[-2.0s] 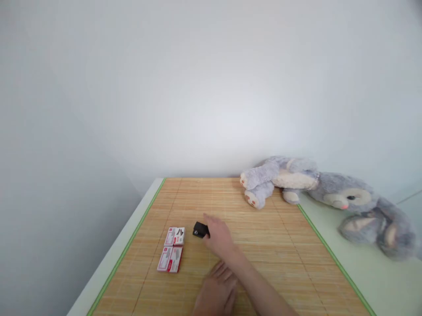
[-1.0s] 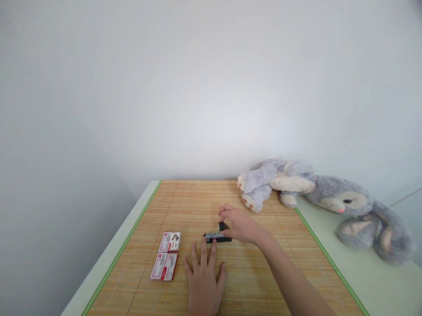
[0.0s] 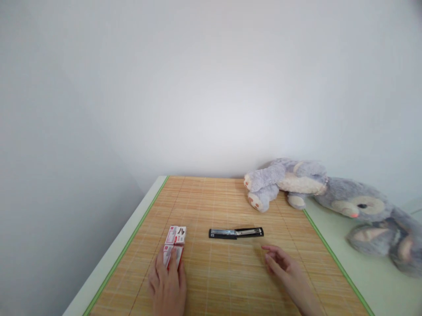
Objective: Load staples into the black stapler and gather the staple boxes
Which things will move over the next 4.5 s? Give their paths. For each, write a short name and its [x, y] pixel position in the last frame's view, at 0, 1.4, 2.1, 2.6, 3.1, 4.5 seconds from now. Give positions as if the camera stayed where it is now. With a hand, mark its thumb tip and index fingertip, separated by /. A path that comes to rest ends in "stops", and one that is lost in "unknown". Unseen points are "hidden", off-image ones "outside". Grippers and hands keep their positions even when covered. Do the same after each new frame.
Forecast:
red and white staple box with gray picture: [176, 256] [231, 254] [237, 253] [232, 253] [236, 253] [236, 253]
left hand: [178, 265]/[176, 250] [222, 262]/[224, 249] [223, 263]/[223, 249] [223, 263]/[223, 250] [223, 263]/[223, 251] [213, 247]/[214, 238]
right hand: [268, 257]/[264, 250] [243, 263]/[238, 250] [247, 260]/[241, 245] [230, 252]/[228, 253] [239, 247]/[239, 251] [236, 259]/[234, 250]

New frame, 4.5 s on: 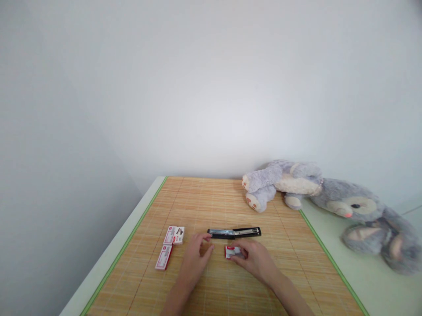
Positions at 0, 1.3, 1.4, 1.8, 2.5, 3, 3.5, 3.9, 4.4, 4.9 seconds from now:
black stapler: [233, 233] [241, 240] stops
left hand: [211, 246]/[212, 237] [225, 248]/[225, 237] [225, 249]/[225, 237] [220, 242]/[220, 241] [222, 239]/[223, 243] [223, 242]/[223, 244] [223, 249]/[222, 238] [223, 244]/[225, 238] [222, 245]/[223, 241] [222, 245]/[222, 241]
right hand: [233, 258]/[232, 250] [229, 242]/[228, 243] [230, 244]/[228, 243] [231, 244]/[229, 244] [233, 237]/[234, 247] [231, 237]/[232, 245] [230, 237]/[231, 245] stops

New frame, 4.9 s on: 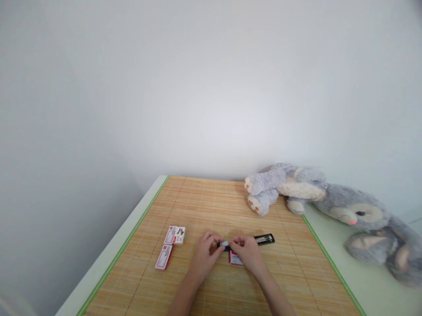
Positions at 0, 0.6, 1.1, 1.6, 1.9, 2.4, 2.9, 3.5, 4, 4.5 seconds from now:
black stapler: [243, 242] [244, 243] [245, 244] [235, 242] [230, 244] [245, 239] [252, 248] [249, 251] [248, 250] [244, 253]
red and white staple box with gray picture: [238, 258] [238, 258] [238, 258] [238, 258] [238, 258] [240, 257] [240, 254] [236, 256] [226, 258] [236, 261]
left hand: [223, 247]/[224, 243] [221, 250]/[221, 242] [222, 250]/[222, 242] [224, 250]/[223, 243] [224, 250]/[223, 242] [245, 272]/[230, 246] [246, 267]/[236, 240] [236, 276]/[233, 240] [229, 256]/[219, 240] [239, 278]/[238, 255]
right hand: [229, 240]/[231, 249] [245, 240]/[244, 238] [267, 244]/[263, 233] [242, 244]/[235, 236] [232, 248]/[222, 241] [242, 239]/[242, 235] [248, 236]/[246, 236] [249, 246]/[251, 252] [248, 246]/[251, 254] [245, 249]/[246, 256]

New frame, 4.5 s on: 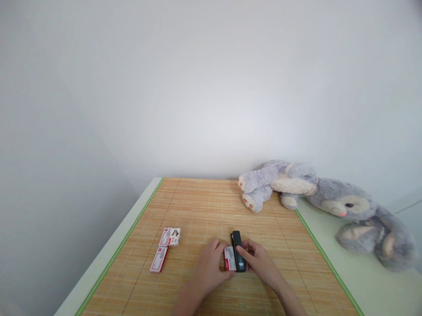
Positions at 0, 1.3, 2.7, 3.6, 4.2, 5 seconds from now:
staple box with red bordered label: [166, 236] [159, 227] [229, 257] hidden hidden hidden
staple box with red bordered label: [158, 259] [158, 259] [159, 258] [230, 257] stops
small white staple box: [174, 236] [174, 236] [174, 236] [174, 236] [184, 228] [227, 234]
left hand: [233, 275]/[232, 253] [167, 229]/[160, 217] [164, 268]/[166, 237] [231, 271]/[229, 250] [180, 226]/[179, 223] [223, 230]/[224, 227]
right hand: [238, 247]/[241, 253] [254, 253]/[252, 264] [249, 257]/[243, 248] [245, 259]/[240, 250] [237, 278]/[241, 241] [234, 270]/[237, 238]

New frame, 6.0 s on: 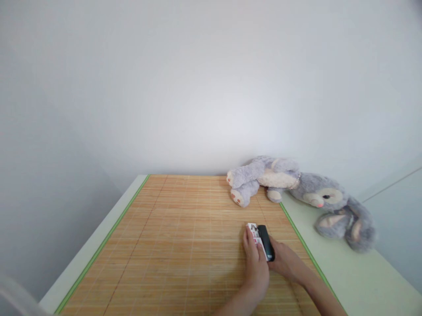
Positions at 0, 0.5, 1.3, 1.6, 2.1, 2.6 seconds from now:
black stapler: [266, 243] [275, 243] [276, 241] stops
staple box with red bordered label: [260, 248] [269, 249] [269, 248] [270, 248] [268, 245] [268, 245]
left hand: [258, 245]/[247, 228] [261, 255]/[256, 229] [265, 259]/[261, 230] [265, 259]/[261, 230] [264, 255]/[260, 230] [264, 254]/[260, 230]
right hand: [264, 260]/[258, 239] [276, 265]/[270, 239] [274, 263]/[268, 238] [273, 262]/[269, 237] [272, 260]/[268, 235] [271, 258]/[267, 236]

